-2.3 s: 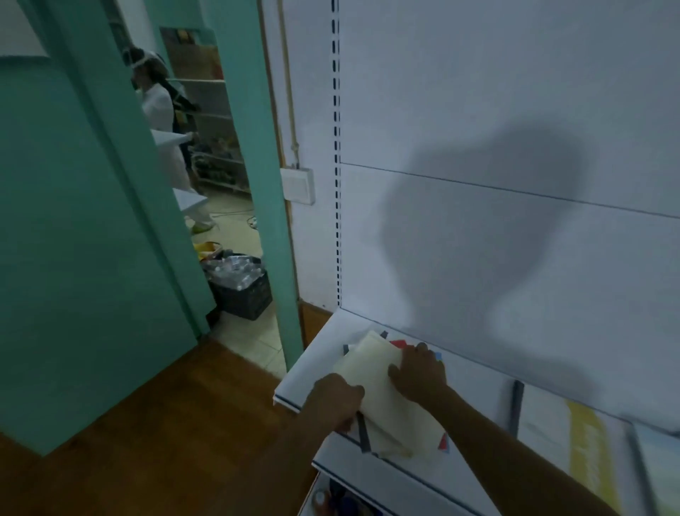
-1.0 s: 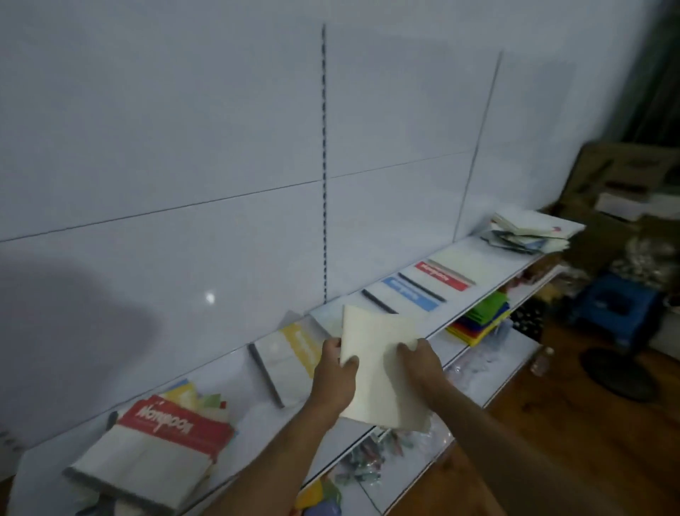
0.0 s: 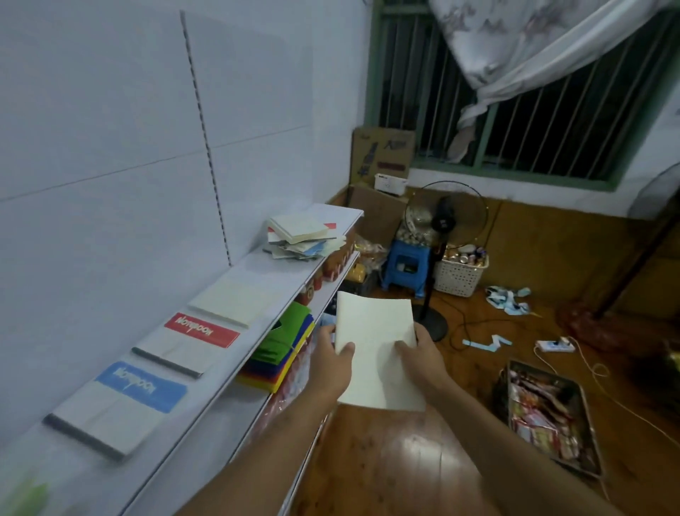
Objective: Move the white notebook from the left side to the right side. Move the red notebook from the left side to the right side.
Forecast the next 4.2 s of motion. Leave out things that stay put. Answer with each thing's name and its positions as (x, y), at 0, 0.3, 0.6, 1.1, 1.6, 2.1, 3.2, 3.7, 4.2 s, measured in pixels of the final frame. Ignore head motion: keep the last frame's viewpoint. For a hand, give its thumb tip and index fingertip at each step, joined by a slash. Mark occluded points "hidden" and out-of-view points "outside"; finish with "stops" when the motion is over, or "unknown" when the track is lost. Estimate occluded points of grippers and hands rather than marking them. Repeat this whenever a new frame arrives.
plain white notebook: (377, 351) (381, 302) (375, 279) (320, 246) (235, 259) (226, 297) hidden hidden hidden
left hand: (350, 342)/(340, 328) (358, 288)/(350, 277) (354, 265)/(347, 256) (305, 236)/(298, 233) (218, 253)/(209, 251) (217, 297)/(203, 298) (71, 513)/(80, 515) unknown
right hand: (399, 339)/(408, 320) (400, 290)/(408, 279) (390, 266)/(396, 257) (330, 233)/(332, 228) (246, 242)/(240, 236) (235, 280)/(232, 274) (49, 474)/(33, 482) unknown

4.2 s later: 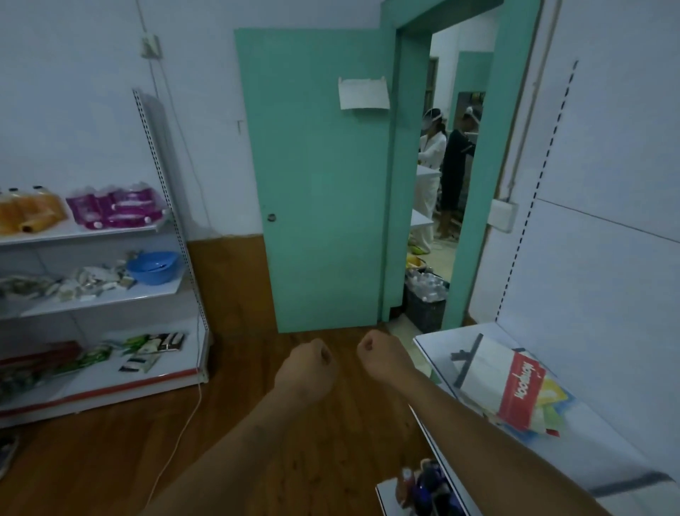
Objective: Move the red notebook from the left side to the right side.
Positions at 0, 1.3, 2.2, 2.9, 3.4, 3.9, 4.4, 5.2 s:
red-striped notebook: (501, 382) (489, 370) outside hidden hidden hidden hidden hidden
left hand: (331, 357)/(332, 359) (470, 367)/(472, 363) outside unknown
right hand: (360, 343)/(361, 350) (508, 378)/(528, 397) outside unknown

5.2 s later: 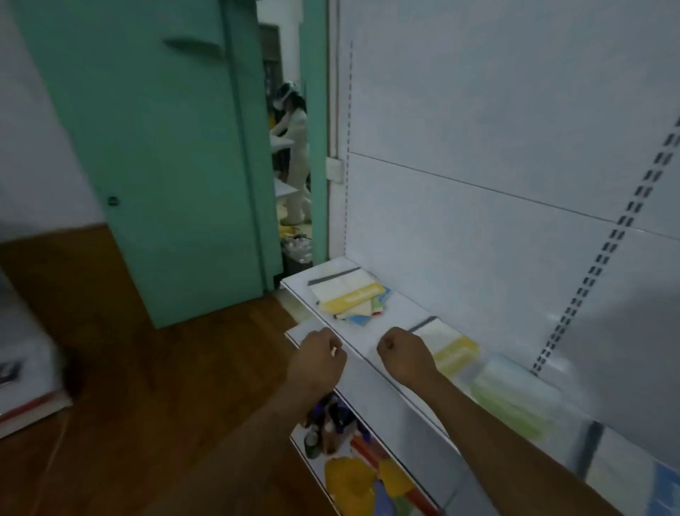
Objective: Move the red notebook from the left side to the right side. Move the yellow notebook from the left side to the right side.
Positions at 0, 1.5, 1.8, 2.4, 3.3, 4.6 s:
yellow-striped notebook: (346, 291) (343, 289) (346, 285) (412, 311) (431, 352) (431, 352)
plain white notebook: hidden (327, 259) (327, 259) (327, 259) (339, 284) outside
left hand: (340, 346)/(340, 347) (330, 278)/(321, 282) (331, 268)/(329, 277) (389, 290)/(380, 299) (334, 272)/(325, 277) outside
right hand: (381, 342)/(383, 349) (362, 282)/(374, 286) (350, 279)/(363, 286) (421, 311)/(435, 325) (357, 284)/(371, 288) outside

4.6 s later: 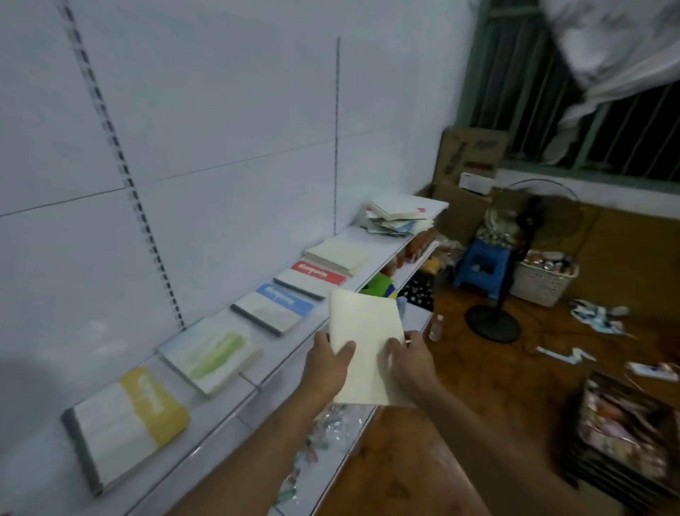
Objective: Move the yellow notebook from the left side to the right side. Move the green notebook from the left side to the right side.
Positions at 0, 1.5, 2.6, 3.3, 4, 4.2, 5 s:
plain white notebook: (367, 347) (354, 239) (337, 254) stops
left hand: (351, 339)/(336, 338) (340, 237)/(341, 244) (295, 271)/(293, 272) (292, 498)/(290, 490) outside outside outside
right hand: (393, 338)/(397, 336) (364, 229)/(362, 227) (299, 252)/(296, 255) (252, 461)/(254, 471) outside outside outside

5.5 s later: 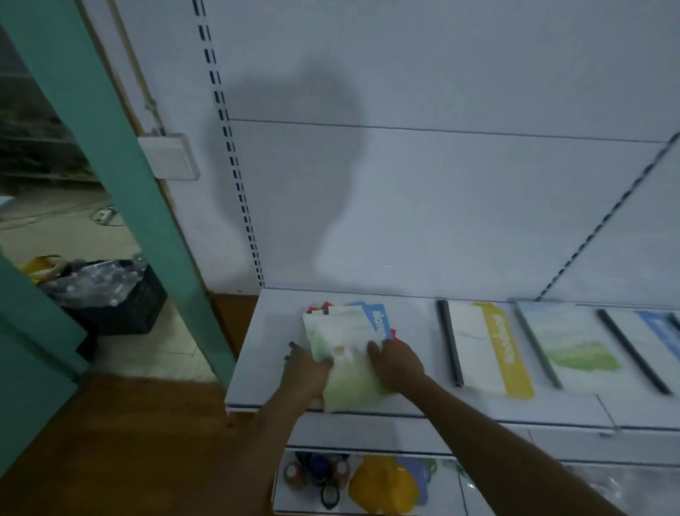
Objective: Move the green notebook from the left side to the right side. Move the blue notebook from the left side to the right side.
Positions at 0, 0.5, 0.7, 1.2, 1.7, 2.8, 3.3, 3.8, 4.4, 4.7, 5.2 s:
green illustrated notebook: (347, 356) (555, 386) outside outside outside (579, 347) (587, 348) stops
bunch of blue-striped notebooks: (370, 322) (370, 322) (370, 322) (370, 322) (370, 322) (370, 322) (362, 346) (367, 358) (419, 341) (572, 355) outside
left hand: (339, 350)/(311, 356) (540, 397)/(528, 353) outside outside outside/(670, 346) (538, 328)/(524, 325) (361, 355)/(339, 349) (351, 376)/(327, 367) (416, 368)/(388, 329) (551, 367)/(547, 331) outside
right hand: (371, 337)/(382, 349) (603, 401)/(598, 421) outside outside outside (573, 319)/(569, 303) (409, 343)/(410, 347) (390, 371)/(399, 357) (447, 344)/(453, 341) (611, 371)/(623, 366) outside

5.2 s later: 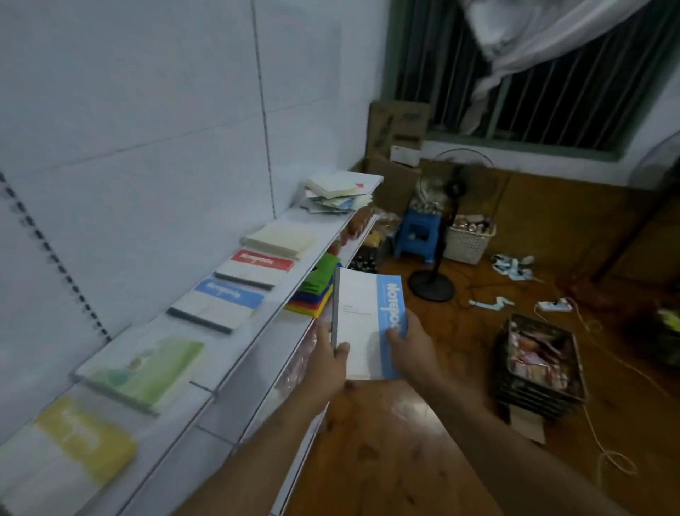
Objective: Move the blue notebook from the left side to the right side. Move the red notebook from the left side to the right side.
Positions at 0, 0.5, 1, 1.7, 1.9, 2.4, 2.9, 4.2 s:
bunch of blue-striped notebooks: (369, 325) (426, 265) (332, 244) (220, 303) (221, 309) (214, 303) stops
left hand: (345, 341)/(337, 322) (414, 266)/(404, 259) (316, 244)/(314, 243) (216, 306)/(204, 310) (212, 308)/(199, 312) (136, 361)/(140, 368) outside outside
right hand: (390, 323)/(405, 304) (449, 261)/(455, 249) (349, 236)/(353, 224) (236, 284)/(237, 278) (234, 290)/(236, 283) (133, 344)/(126, 344) outside outside

